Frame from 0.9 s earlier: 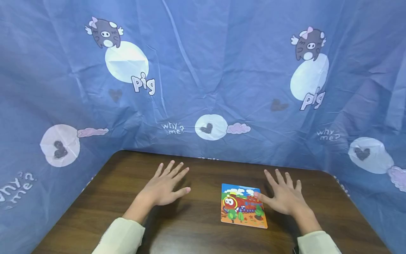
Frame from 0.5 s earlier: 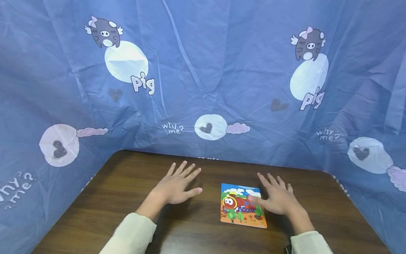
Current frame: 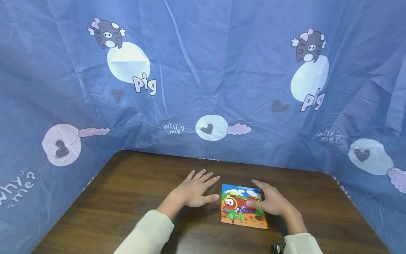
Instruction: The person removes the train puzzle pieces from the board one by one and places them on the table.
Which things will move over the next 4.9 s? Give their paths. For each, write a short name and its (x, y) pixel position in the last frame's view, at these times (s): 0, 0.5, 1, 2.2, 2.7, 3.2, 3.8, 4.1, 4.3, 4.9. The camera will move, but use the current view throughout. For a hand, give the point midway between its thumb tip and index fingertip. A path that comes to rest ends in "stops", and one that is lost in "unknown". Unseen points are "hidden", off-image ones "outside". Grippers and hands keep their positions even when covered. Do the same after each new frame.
corner puzzle piece with sky and green hill: (230, 193) (230, 193) (230, 193) (230, 193) (230, 193) (230, 192) (230, 191) (230, 190) (229, 190) (217, 185)
left hand: (216, 183) (226, 188) (227, 192) (228, 191) (228, 191) (227, 191) (227, 188) (225, 186) (225, 185) (212, 179)
right hand: (245, 187) (243, 191) (240, 193) (240, 196) stops

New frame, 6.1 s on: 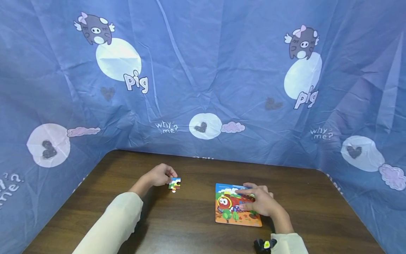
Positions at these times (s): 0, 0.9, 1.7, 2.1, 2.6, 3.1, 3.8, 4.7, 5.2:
left hand: (172, 178) (176, 175) (197, 176) (209, 179) (220, 185) (225, 190) stops
right hand: (235, 196) (235, 194) (236, 193) (236, 192) (236, 192) (236, 192) (236, 193) (244, 194) (244, 194)

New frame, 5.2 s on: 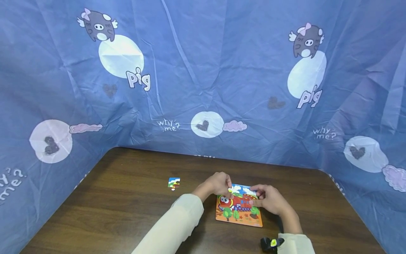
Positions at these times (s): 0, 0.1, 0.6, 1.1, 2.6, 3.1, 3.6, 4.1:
edge puzzle piece with blue sky and clouds: (237, 190) (237, 190) (239, 189) (238, 187) (201, 178) (184, 182) (167, 182) (157, 180)
left hand: (228, 190) (228, 189) (228, 187) (227, 185) (192, 176) (177, 179) (160, 180) (151, 178)

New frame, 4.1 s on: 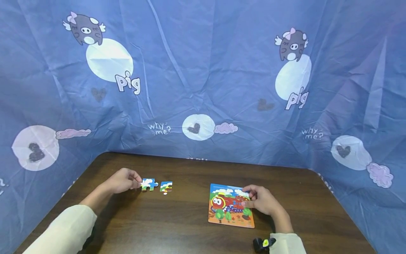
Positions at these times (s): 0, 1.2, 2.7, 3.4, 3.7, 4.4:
left hand: (142, 182) (152, 176) (228, 190) (233, 196) stops

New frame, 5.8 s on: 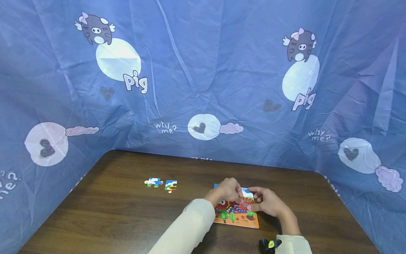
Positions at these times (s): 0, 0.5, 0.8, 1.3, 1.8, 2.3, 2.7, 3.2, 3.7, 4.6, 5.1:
corner puzzle piece with cloud and red train roof: (248, 195) (248, 195) (248, 195) (246, 193) (238, 192) (222, 190) (206, 185) (196, 184) (189, 186) stops
left hand: (238, 197) (238, 197) (238, 198) (237, 194) (228, 192) (215, 190) (200, 185) (190, 185) (184, 186) (198, 187) (221, 196)

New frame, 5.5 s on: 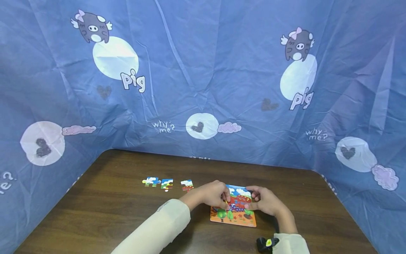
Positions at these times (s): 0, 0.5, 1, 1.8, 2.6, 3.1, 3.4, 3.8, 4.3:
puzzle piece with red train face: hidden hidden hidden (220, 202) (220, 201) (220, 201) (218, 199) (208, 194) (192, 192)
left hand: (225, 201) (226, 203) (225, 203) (219, 197) (219, 196) (218, 193) (217, 191) (208, 187) (192, 185)

